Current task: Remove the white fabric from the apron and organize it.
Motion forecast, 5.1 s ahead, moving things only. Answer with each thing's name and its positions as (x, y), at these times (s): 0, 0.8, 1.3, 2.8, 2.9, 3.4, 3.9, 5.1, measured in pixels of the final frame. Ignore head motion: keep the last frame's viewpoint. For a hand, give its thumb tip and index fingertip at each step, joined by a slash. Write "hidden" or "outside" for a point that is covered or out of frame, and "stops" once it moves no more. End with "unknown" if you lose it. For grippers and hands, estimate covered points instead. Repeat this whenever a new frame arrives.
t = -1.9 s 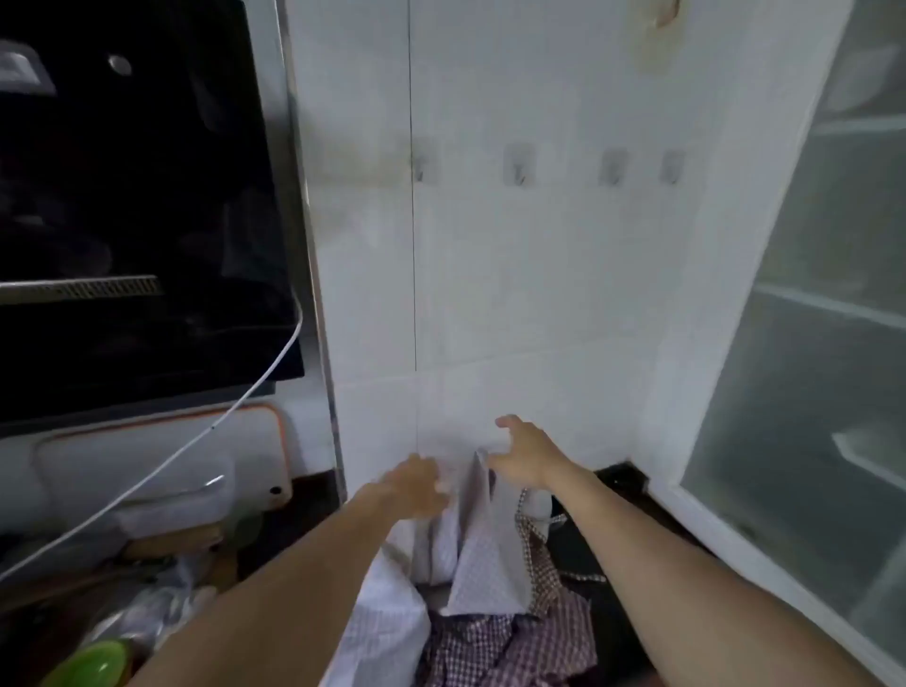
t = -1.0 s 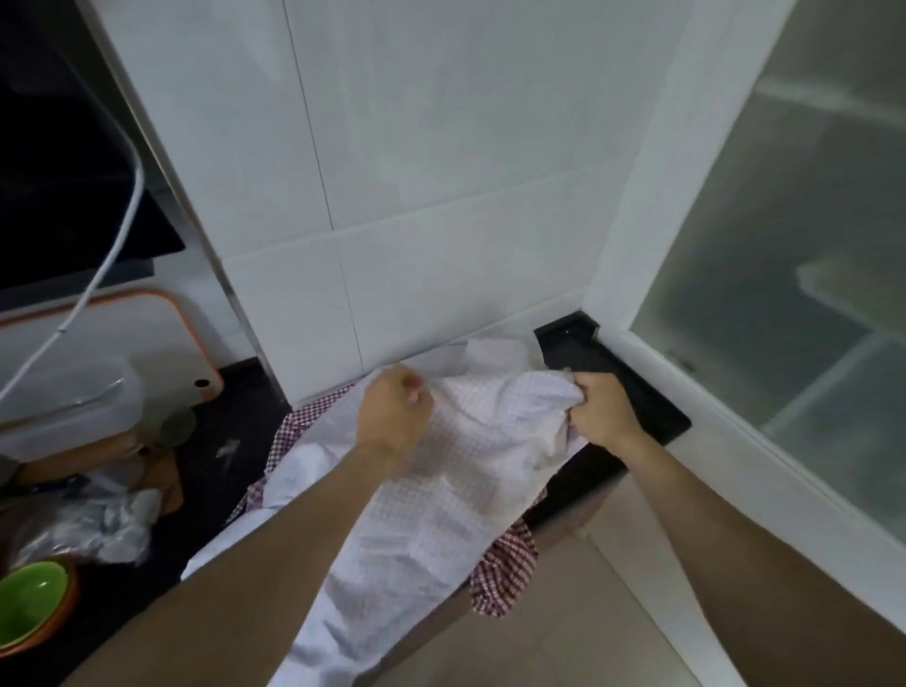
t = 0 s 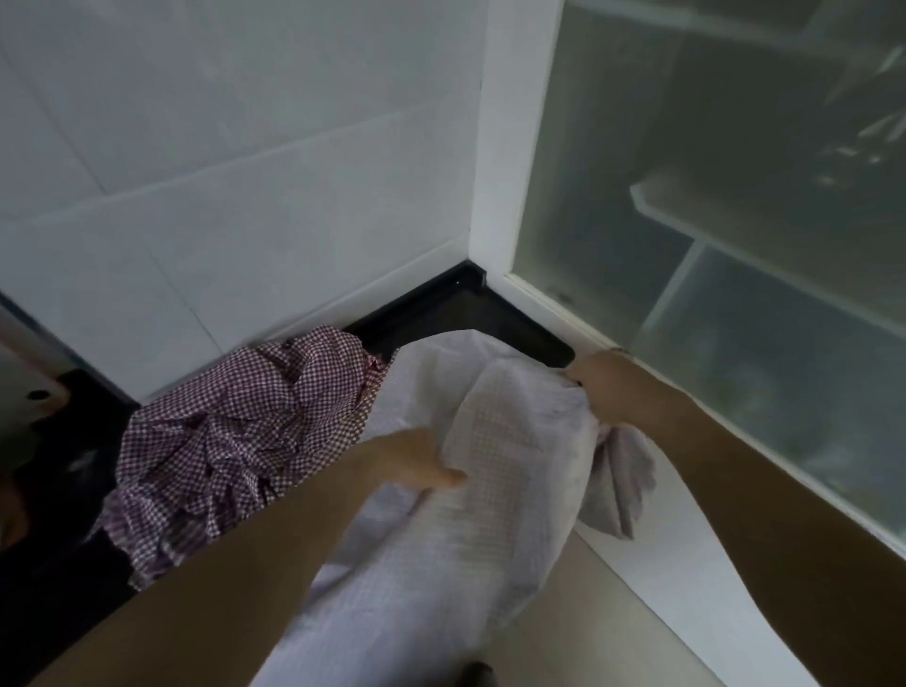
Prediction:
brown plaid apron with white lining: (453, 503) (428, 486) (472, 449) (495, 498) (495, 503) (483, 507) (480, 501) (471, 490)
left hand: (470, 480)/(448, 454) (474, 370)/(481, 353) (491, 410)/(486, 393) (504, 393)/(516, 414) (515, 376)/(522, 395) (460, 369)/(446, 390) (424, 388)/(415, 378) (360, 272)/(368, 299)
right hand: (585, 386)/(579, 404) (521, 444)/(527, 427) (642, 218)/(620, 220) (550, 375)/(543, 365) (531, 382)/(530, 371) (551, 466)/(554, 434) (591, 387)/(613, 407) (558, 457)/(597, 464)

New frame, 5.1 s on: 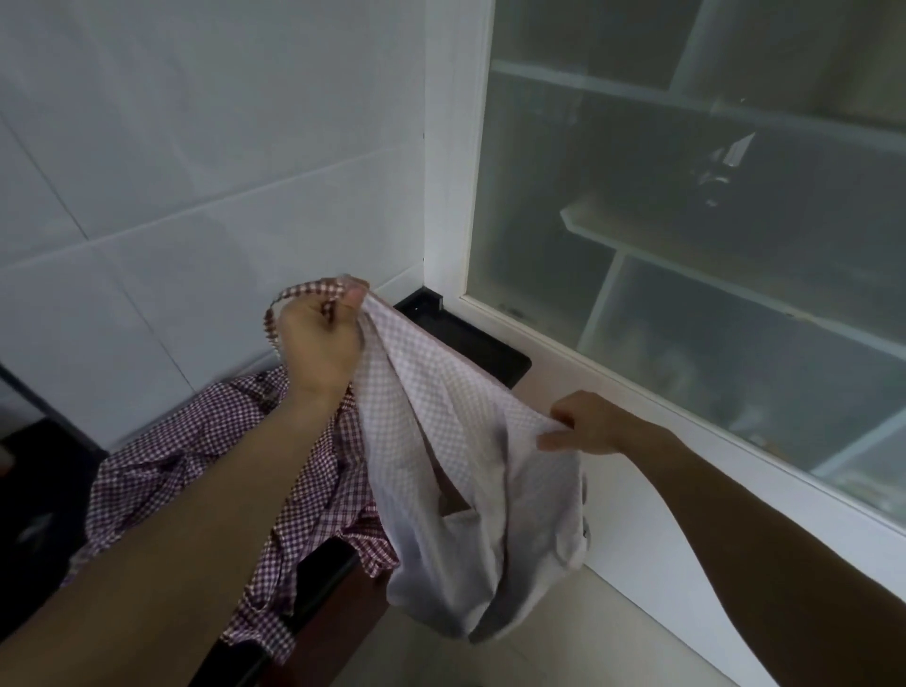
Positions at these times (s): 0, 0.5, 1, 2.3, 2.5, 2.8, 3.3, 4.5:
brown plaid apron with white lining: (464, 475) (506, 506) (529, 552) (517, 517) (518, 519) (527, 507) (509, 503) (531, 477)
left hand: (350, 288)/(357, 313) (406, 379)/(400, 401) (533, 452)/(525, 428) (536, 410)/(539, 429) (557, 423)/(541, 433) (514, 418)/(520, 424) (511, 397)/(513, 407) (449, 365)/(453, 368)
right hand: (534, 440)/(567, 442) (582, 425)/(602, 445) (518, 443)/(525, 434) (537, 444)/(512, 437) (555, 431)/(532, 435) (571, 435)/(572, 398) (553, 440)/(577, 440) (634, 412)/(658, 397)

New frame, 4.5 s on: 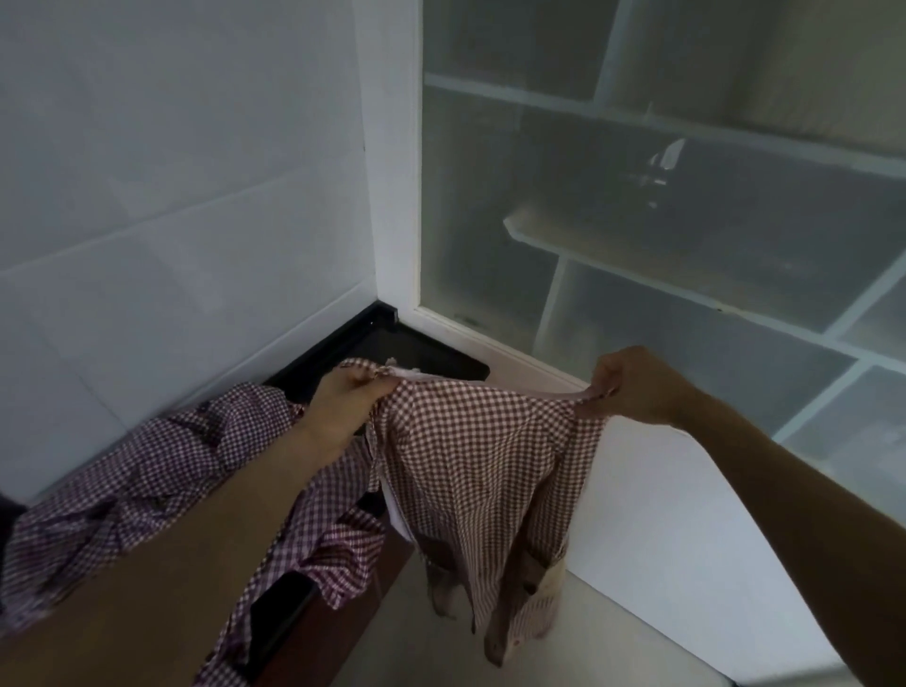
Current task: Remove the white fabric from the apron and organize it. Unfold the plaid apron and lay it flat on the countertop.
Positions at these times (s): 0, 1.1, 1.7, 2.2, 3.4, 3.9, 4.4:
brown plaid apron with white lining: (484, 489) (502, 491) (504, 474) (463, 492) (525, 448) (471, 458) (345, 464)
left hand: (395, 382)/(400, 384) (407, 389)/(407, 398) (427, 318)/(424, 341) (448, 350)/(444, 360) (453, 449)/(425, 464) unknown
right hand: (580, 414)/(600, 398) (597, 365)/(592, 354) (616, 341)/(609, 333) (462, 393)/(469, 397) (576, 255)/(576, 272) (568, 269)/(566, 274) (489, 293)/(485, 298)

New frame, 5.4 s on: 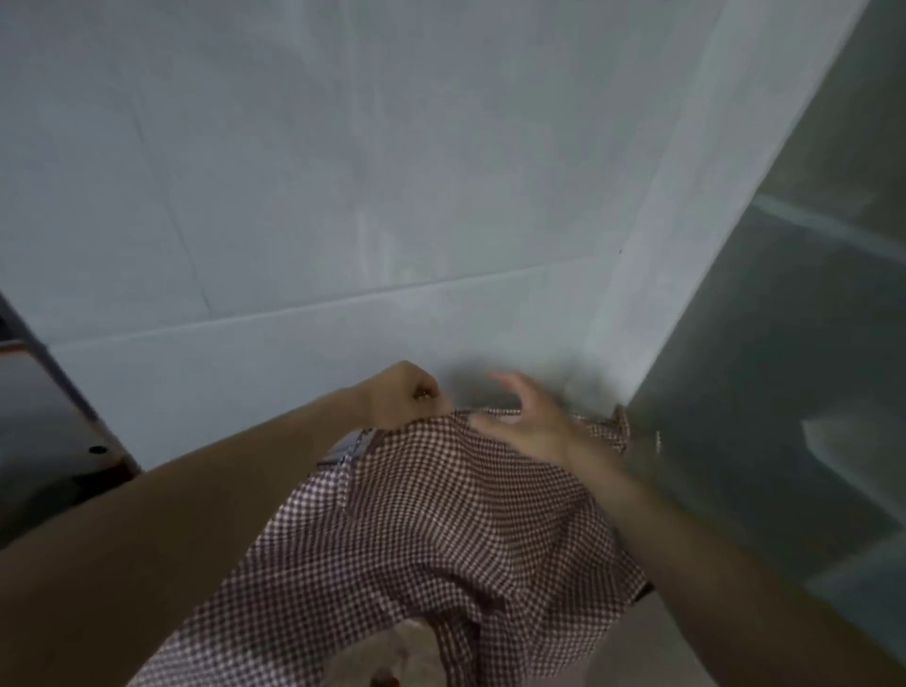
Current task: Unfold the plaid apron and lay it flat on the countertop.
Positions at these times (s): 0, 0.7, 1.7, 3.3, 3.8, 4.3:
brown plaid apron with white lining: (418, 559) (481, 518) (376, 542) (328, 595) (316, 642) (334, 650)
left hand: (448, 406)/(439, 416) (484, 392)/(467, 401) (292, 409)/(272, 386) (9, 349)/(39, 350) outside (85, 503)/(76, 515)
right hand: (471, 418)/(486, 386) (475, 416)/(473, 426) (484, 376)/(504, 396) (590, 324)/(584, 365) (557, 387)/(577, 400) (468, 423)/(491, 446)

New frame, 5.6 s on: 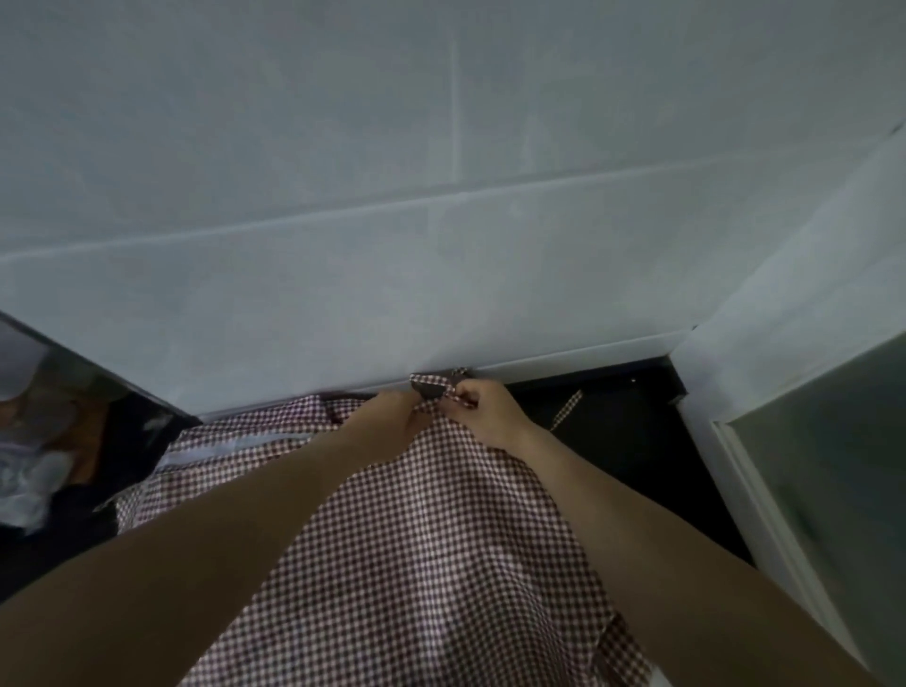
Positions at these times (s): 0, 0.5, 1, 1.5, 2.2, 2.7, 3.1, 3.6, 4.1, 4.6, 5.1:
brown plaid apron with white lining: (418, 552) (412, 569) (414, 539) (419, 536) (431, 537) (438, 540) (416, 558) (385, 563) (409, 547) (414, 541) (420, 549)
left hand: (429, 412)/(427, 400) (407, 417)/(404, 409) (394, 389)/(376, 387) (386, 391)/(365, 386) (402, 402)/(383, 387) (394, 413)/(381, 398) (377, 439)/(369, 421) (322, 428)/(313, 404) (342, 420)/(326, 406) (341, 403)/(327, 394) (355, 402)/(347, 405)
right hand: (438, 401)/(444, 412) (518, 478)/(522, 469) (636, 458)/(672, 426) (671, 388)/(699, 362) (652, 434)/(673, 403) (645, 405)/(655, 414) (633, 433)/(661, 422) (583, 440)/(608, 440) (649, 427)/(649, 432) (669, 406)/(689, 425) (705, 381)/(706, 405)

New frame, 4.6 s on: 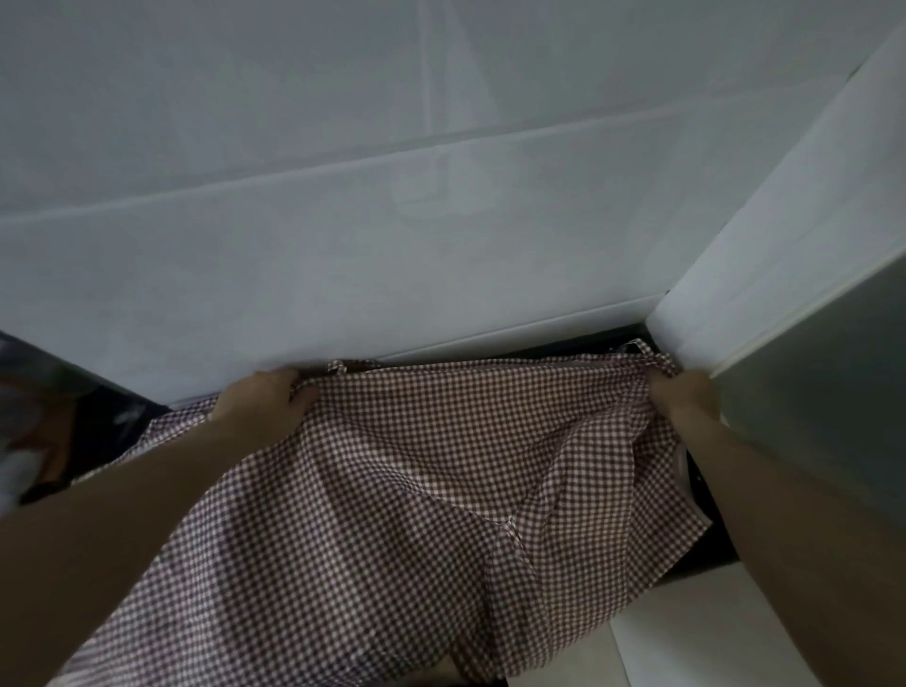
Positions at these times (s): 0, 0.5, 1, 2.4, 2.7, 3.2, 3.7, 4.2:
brown plaid apron with white lining: (396, 517) (402, 524) (412, 521) (326, 552) (323, 552) (339, 549) (364, 540) (381, 535)
left hand: (315, 384)/(301, 377) (329, 382)/(321, 386) (325, 388)/(324, 391) (158, 437)/(144, 447) (117, 412)/(115, 424) (250, 474)/(230, 418) (383, 498)/(369, 422) (406, 465)/(374, 404)
right hand: (644, 371)/(665, 389) (678, 343)/(680, 367) (657, 365)/(682, 371) (432, 371)/(449, 365) (428, 388)/(441, 379) (437, 373)/(457, 377) (500, 458)/(556, 400) (575, 565)/(599, 547)

